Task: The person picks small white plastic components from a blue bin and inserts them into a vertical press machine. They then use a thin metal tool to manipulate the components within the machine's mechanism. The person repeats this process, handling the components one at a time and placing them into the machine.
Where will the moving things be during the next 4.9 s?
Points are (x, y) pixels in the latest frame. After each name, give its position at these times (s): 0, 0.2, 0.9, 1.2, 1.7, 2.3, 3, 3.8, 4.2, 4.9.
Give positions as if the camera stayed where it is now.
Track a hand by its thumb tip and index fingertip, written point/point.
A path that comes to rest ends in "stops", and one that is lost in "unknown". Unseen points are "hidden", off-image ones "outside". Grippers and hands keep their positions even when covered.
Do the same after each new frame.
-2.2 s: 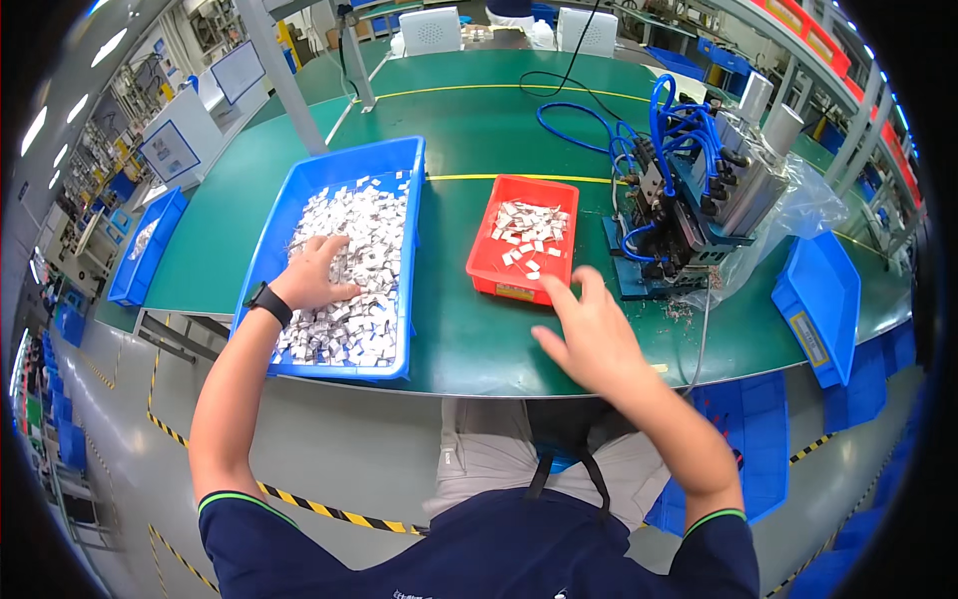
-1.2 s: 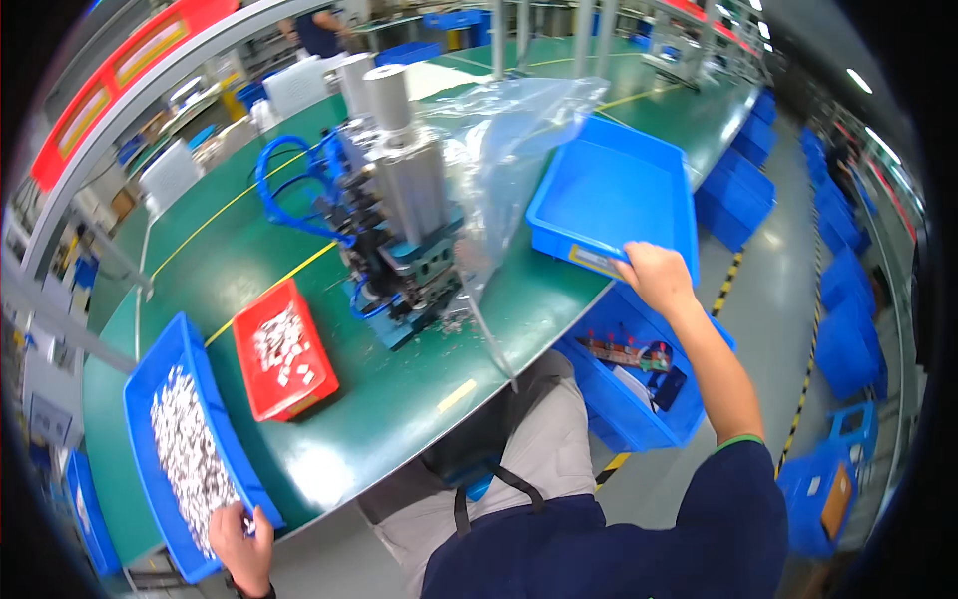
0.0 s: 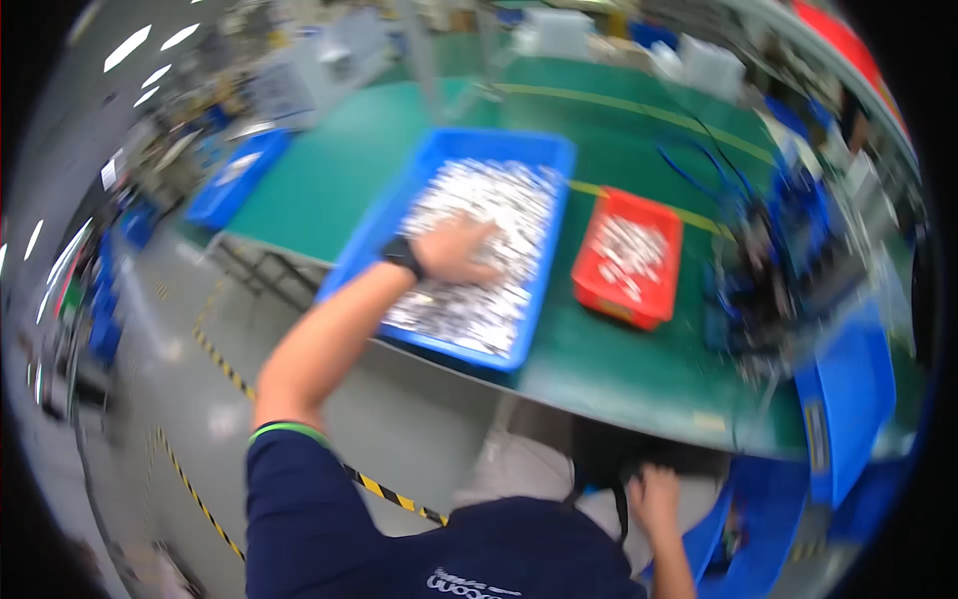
large blue bin of white components: (464, 247) (456, 243) (456, 243) (456, 243) (456, 243) (456, 243) (453, 248) (437, 244) stops
gray cable: (740, 383) (737, 382) (756, 395) (753, 400) (736, 399) (753, 412) (764, 398) stops
handful of small white components: hidden hidden hidden hidden hidden (440, 214) (429, 216) (415, 204) (644, 361) (654, 342)
left hand: (486, 275)/(482, 226) (444, 257)/(452, 223) (439, 236)/(446, 206) (442, 240)/(451, 212) (442, 240)/(446, 217) (450, 227)/(440, 211) (442, 223)/(426, 221) (440, 203)/(428, 216) (659, 359)/(656, 367) (665, 344)/(656, 348)
right hand: (628, 480)/(637, 462) (679, 446)/(696, 420) (733, 468)/(742, 465) (722, 473)/(733, 473) (700, 477)/(718, 475) (687, 494)/(715, 484) (488, 386)/(483, 356) (543, 365)/(540, 349) (650, 384)/(643, 359) (667, 363)/(671, 337)

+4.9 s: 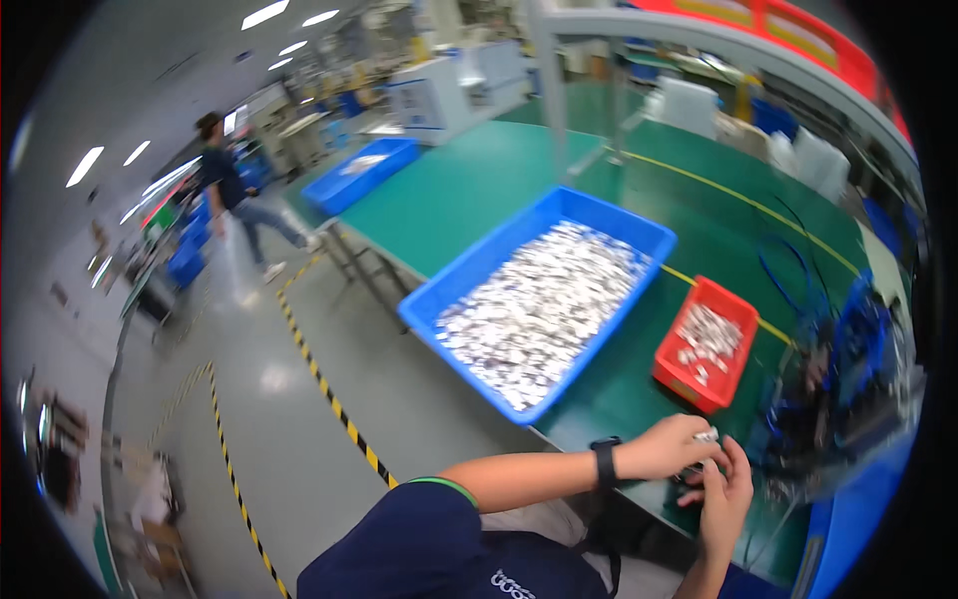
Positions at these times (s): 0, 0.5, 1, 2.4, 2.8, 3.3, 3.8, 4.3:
handful of small white components: (704, 439) (698, 446) (717, 464) hidden (728, 457) (739, 456) (732, 444) (728, 453)
small white component with wire leads: hidden (711, 474) (732, 490) (752, 545) (749, 489) (747, 486) (783, 487) (791, 477)
left hand: (712, 443)/(703, 446) (713, 451)/(704, 459) (732, 475)/(720, 480) (703, 450)/(693, 450) (741, 474)/(737, 477) (752, 470)/(738, 477) (745, 460)/(733, 466) (740, 467)/(731, 473)
right hand: (708, 462)/(720, 440) (713, 481)/(704, 474) (728, 491)/(725, 488) (756, 545)/(751, 538) (755, 491)/(746, 492) (751, 492)/(743, 488) (789, 487)/(775, 499) (798, 478)/(782, 491)

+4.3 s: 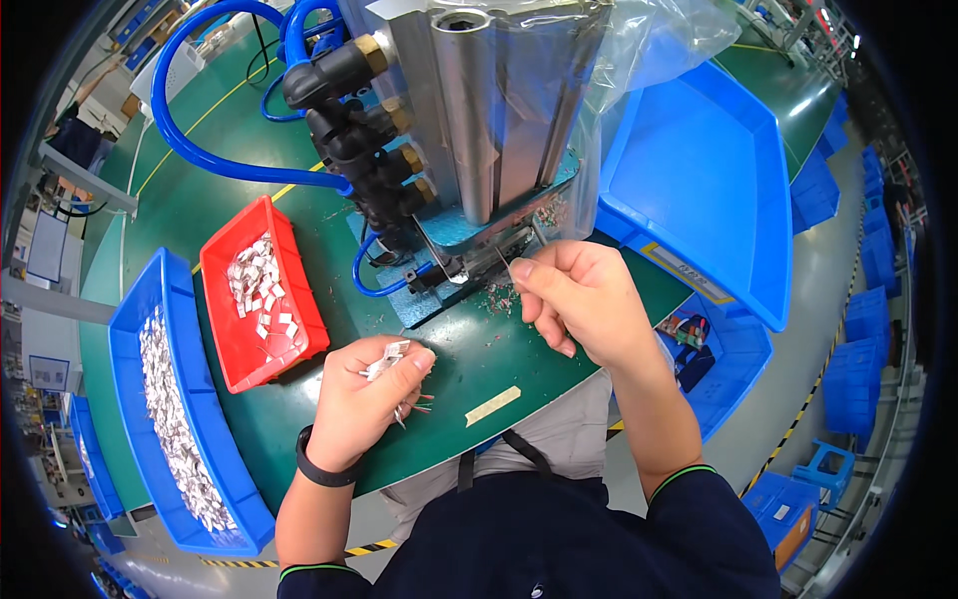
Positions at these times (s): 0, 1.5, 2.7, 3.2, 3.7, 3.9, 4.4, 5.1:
pneumatic press machine: (457, 157) (437, 163) (435, 172) stops
handful of small white components: (389, 364) (372, 303) (371, 345) (374, 346) (374, 344) (374, 343) (398, 358) (390, 357)
small white component with wire leads: (515, 273) (526, 308) (487, 271) (488, 267) (487, 267) (486, 267) (455, 350) hidden
left hand: (423, 356)/(427, 364) (397, 292)/(384, 300) (404, 327)/(402, 340) (406, 328)/(404, 341) unknown
right hand: (523, 268)/(526, 293) (532, 309)/(530, 307) (489, 267)/(499, 287) (490, 263)/(500, 282) (490, 264)/(495, 282) (491, 265)/(494, 286) (462, 347)/(467, 356) (442, 355)/(440, 354)

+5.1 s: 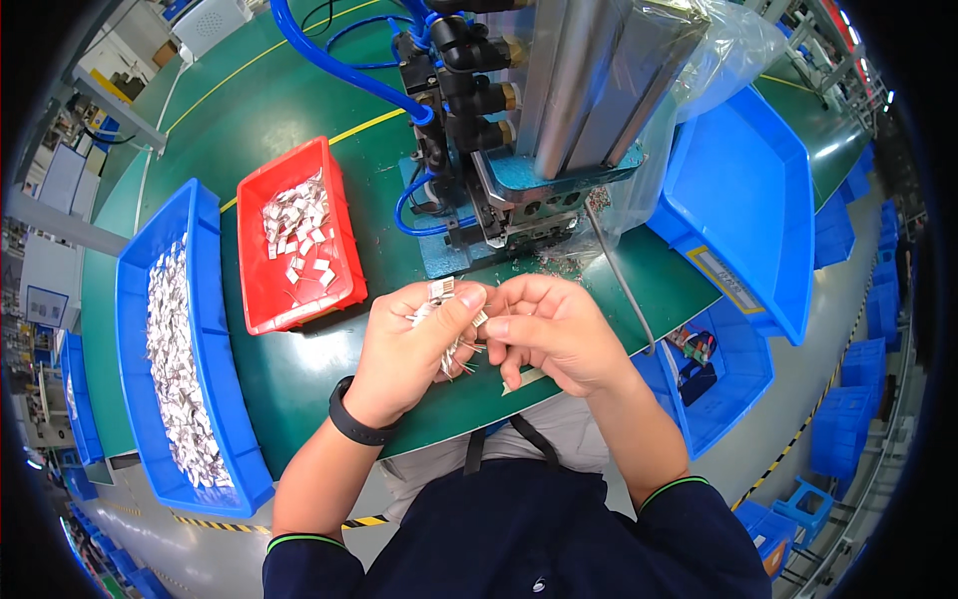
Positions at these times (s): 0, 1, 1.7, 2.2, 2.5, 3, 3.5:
small white component with wire leads: (481, 319) (497, 315) (544, 277) (536, 248) (536, 255) (535, 268) (498, 339)
left hand: (473, 292)/(486, 301) (482, 306)/(490, 310) (476, 307)/(477, 312) (475, 305)/(474, 310) (475, 305)/(476, 310) (475, 303)/(476, 309) (490, 307)/(498, 305)
right hand: (498, 314)/(492, 315) (510, 315)/(505, 319) (559, 266)/(553, 287) (554, 237)/(543, 262) unknown

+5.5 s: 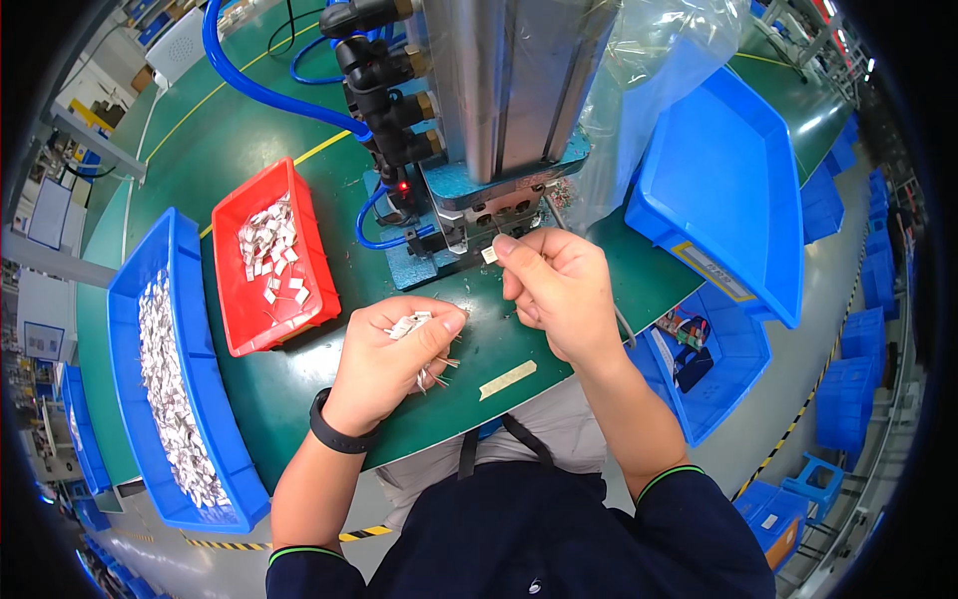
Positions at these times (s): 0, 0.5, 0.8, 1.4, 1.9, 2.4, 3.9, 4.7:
small white component with wire leads: (491, 253) (486, 324) (503, 347) hidden hidden hidden hidden hidden
small white component with wire leads: hidden hidden hidden (456, 304) (458, 305) (463, 313) (502, 246) (485, 301)
left hand: (454, 319)/(455, 321) (451, 314)/(457, 315) (441, 306)/(454, 306) (444, 308)/(455, 310) (456, 320)/(466, 326) (470, 331)/(473, 335) (449, 313)/(454, 319) (452, 312)/(459, 315)
right hand: (508, 242)/(508, 267) (490, 310)/(488, 311) (475, 318)/(482, 322) (488, 298)/(492, 308) (478, 299)/(466, 297) (475, 308)/(470, 314) (516, 241)/(529, 268) (498, 289)/(504, 303)

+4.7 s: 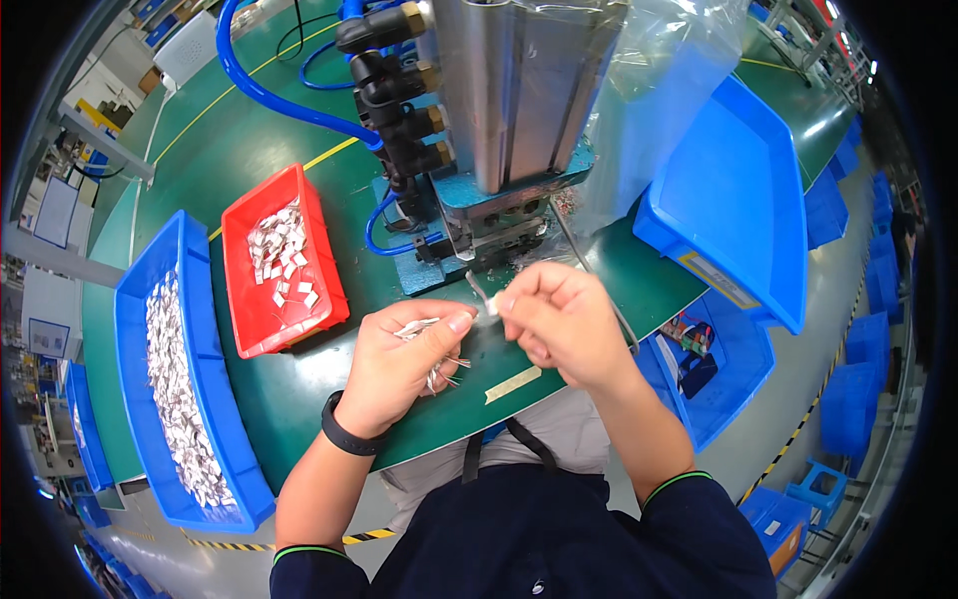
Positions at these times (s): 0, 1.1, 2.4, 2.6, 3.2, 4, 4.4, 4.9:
handful of small white components: (419, 331) (418, 332) (417, 336) (418, 337) (424, 334) hidden hidden (416, 359)
small white component with wire leads: hidden (470, 312) (501, 255) (502, 254) (486, 311) (755, 179) hidden hidden
left hand: (460, 316)/(467, 319) (455, 313)/(468, 310) (464, 322)/(472, 316) (463, 321)/(472, 317) (464, 321)/(472, 316) (443, 318)/(449, 324) (427, 306)/(436, 312) (398, 313)/(410, 333)
right hand: (505, 294)/(512, 308) (490, 305)/(485, 307) (518, 246)/(517, 267) (518, 246)/(517, 266) (497, 307)/(494, 313) (754, 169)/(756, 185) (773, 211)/(778, 191) (697, 375)/(699, 382)

